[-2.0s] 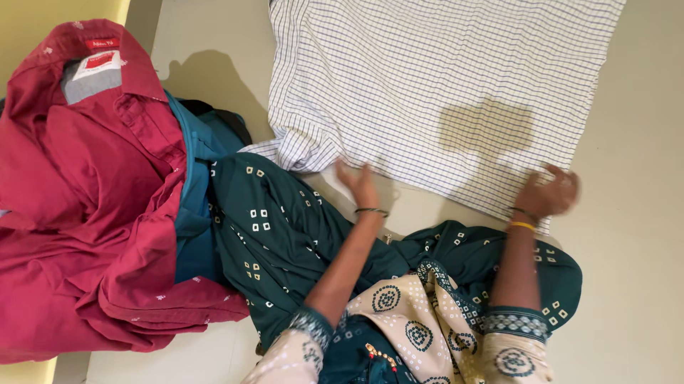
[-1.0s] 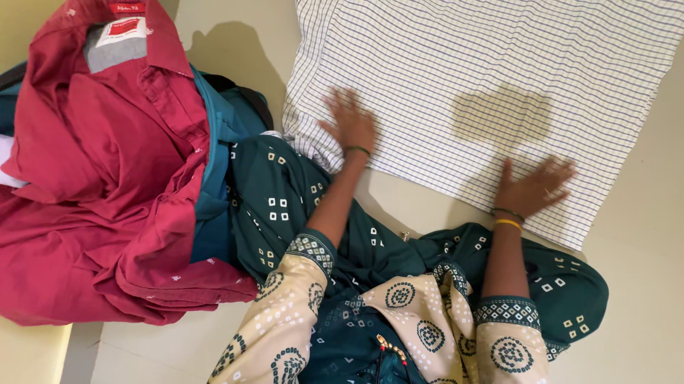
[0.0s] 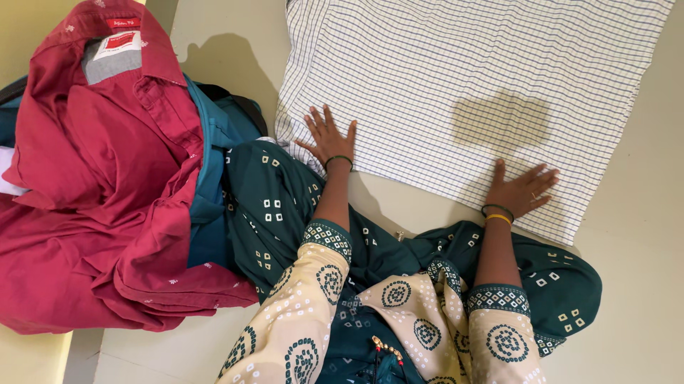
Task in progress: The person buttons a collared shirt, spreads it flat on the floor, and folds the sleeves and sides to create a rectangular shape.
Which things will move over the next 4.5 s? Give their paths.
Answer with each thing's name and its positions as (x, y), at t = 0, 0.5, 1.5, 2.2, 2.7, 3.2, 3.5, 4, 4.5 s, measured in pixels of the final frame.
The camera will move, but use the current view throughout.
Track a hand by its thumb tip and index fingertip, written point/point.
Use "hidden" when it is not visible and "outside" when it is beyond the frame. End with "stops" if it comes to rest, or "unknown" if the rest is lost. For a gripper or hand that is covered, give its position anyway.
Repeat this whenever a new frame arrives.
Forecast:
left hand: (356, 121)/(324, 105) (349, 128)/(351, 95) (319, 124)/(304, 118) (297, 128)/(284, 110) (414, 164)/(412, 139) (390, 137)/(373, 111) (419, 160)/(418, 131) (424, 171)/(398, 139) (431, 164)/(424, 133)
right hand: (501, 160)/(548, 167) (525, 165)/(566, 179) (515, 175)/(539, 167) (514, 179)/(538, 175) (440, 170)/(453, 151) (474, 162)/(513, 159) (440, 164)/(464, 146) (493, 161)/(532, 153) (465, 161)/(496, 146)

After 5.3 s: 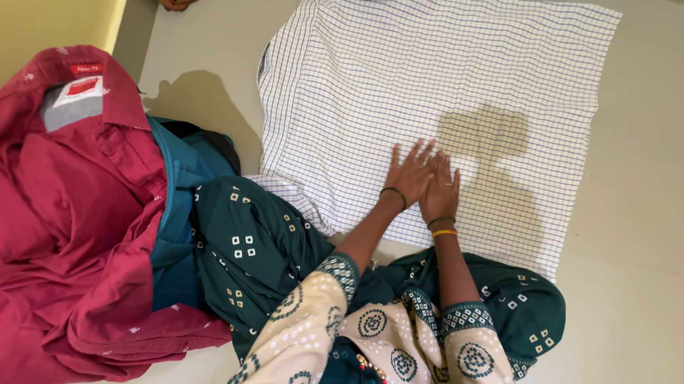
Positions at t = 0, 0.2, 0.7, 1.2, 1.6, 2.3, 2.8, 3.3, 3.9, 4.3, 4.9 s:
left hand: (430, 176)/(435, 153) (423, 172)/(427, 148) (313, 129)/(292, 109) (416, 158)/(412, 132) (394, 150)/(388, 125) (437, 144)/(444, 118) (379, 117)/(358, 94) (455, 136)/(460, 110) (404, 102)/(391, 73) (410, 124)/(407, 98) (408, 165)/(399, 135)
right hand: (427, 177)/(440, 157) (434, 180)/(452, 161) (541, 179)/(585, 189) (451, 168)/(467, 150) (477, 166)/(510, 154) (444, 146)/(452, 125) (519, 152)/(554, 148) (467, 137)/(483, 119) (524, 137)/(560, 136) (518, 154)/(552, 145) (444, 174)/(465, 156)

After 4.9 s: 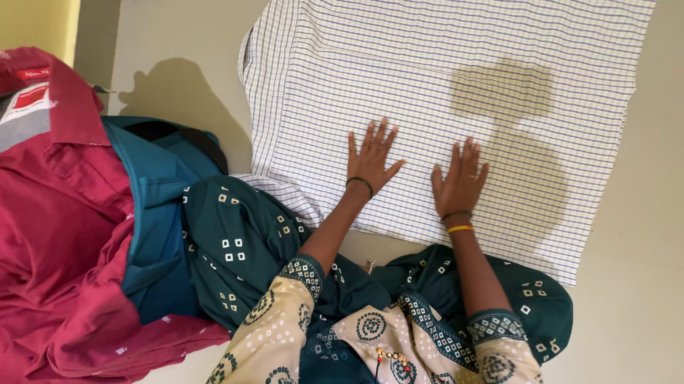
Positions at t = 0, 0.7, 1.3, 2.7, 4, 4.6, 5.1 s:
left hand: (403, 158)/(392, 125) (402, 168)/(397, 140) (357, 145)/(337, 119) (340, 132)/(319, 105) (357, 165)/(337, 139) (435, 150)/(439, 126) (370, 140)/(350, 112)
right hand: (442, 166)/(465, 145) (429, 172)/(456, 149) (473, 167)/(517, 163) (517, 170)/(561, 187) (495, 171)/(540, 182) (453, 155)/(472, 130) (475, 152)/(521, 144)

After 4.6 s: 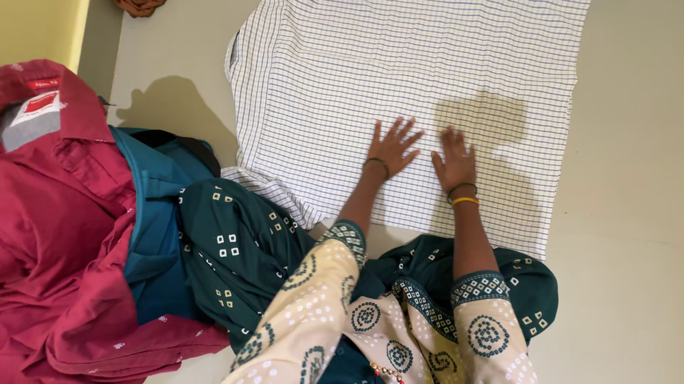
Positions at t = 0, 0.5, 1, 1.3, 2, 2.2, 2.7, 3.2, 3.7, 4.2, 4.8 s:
left hand: (417, 150)/(419, 128) (357, 143)/(338, 118) (337, 150)/(316, 129) (359, 157)/(341, 132) (310, 134)/(281, 119) (305, 125)/(279, 106) (368, 157)/(351, 127) (320, 146)/(293, 128) (357, 172)/(346, 146) (278, 144)/(272, 137) (256, 184)/(230, 159)
right hand: (434, 155)/(449, 132) (453, 150)/(493, 142) (486, 159)/(527, 167) (406, 166)/(439, 147) (454, 165)/(496, 167) (444, 164)/(486, 162) (446, 162)/(488, 160) (469, 163)/(518, 169) (426, 171)/(464, 160) (489, 178)/(509, 166) (514, 225)/(553, 218)

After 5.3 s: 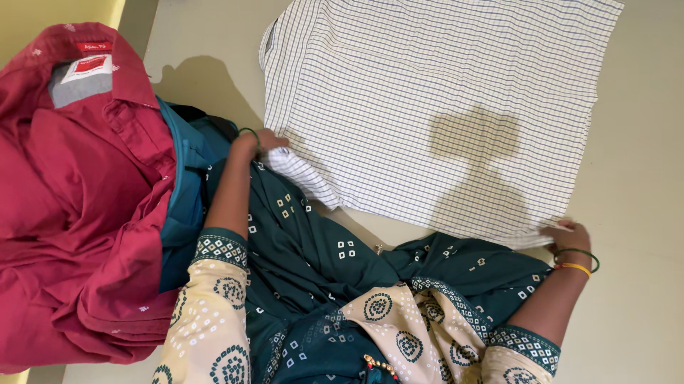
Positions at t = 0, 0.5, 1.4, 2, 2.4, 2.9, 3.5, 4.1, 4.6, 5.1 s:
white checked shirt: (433, 109) (436, 81) (443, 74) (438, 77) (446, 77) (442, 92) (439, 97) stops
left hand: (289, 142)/(276, 148) (260, 77)/(274, 79) (363, 140)/(358, 120) (289, 127)/(277, 108) (281, 114)/(271, 116) (273, 134)/(258, 131) (377, 159)/(379, 135) (382, 168)/(375, 142) (382, 174)/(379, 147) (355, 155)/(341, 133)
right hand: (540, 225)/(551, 220) (584, 183)/(591, 182) (424, 169)/(443, 148) (528, 173)/(560, 191) (557, 194)/(573, 195) (562, 212)/(575, 204) (496, 172)/(515, 161) (470, 166)/(501, 162) (424, 172)/(450, 151) (469, 168)/(509, 170)

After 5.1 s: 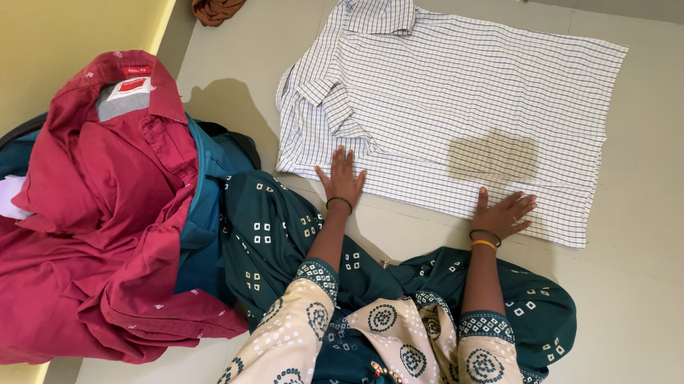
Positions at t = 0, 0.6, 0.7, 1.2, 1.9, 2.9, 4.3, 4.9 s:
left hand: (368, 172)/(354, 151) (396, 191)/(389, 163) (387, 183)/(378, 157) (388, 177)/(375, 149) (377, 176)/(362, 150) (330, 106)/(324, 100) (376, 171)/(379, 169) (358, 174)/(364, 172)
right hand: (481, 188)/(522, 191) (451, 187)/(486, 176) (475, 187)/(513, 183) (433, 185)/(468, 168) (440, 184)/(478, 171) (466, 181)/(493, 177) (440, 162)/(456, 144) (450, 172)/(456, 153)

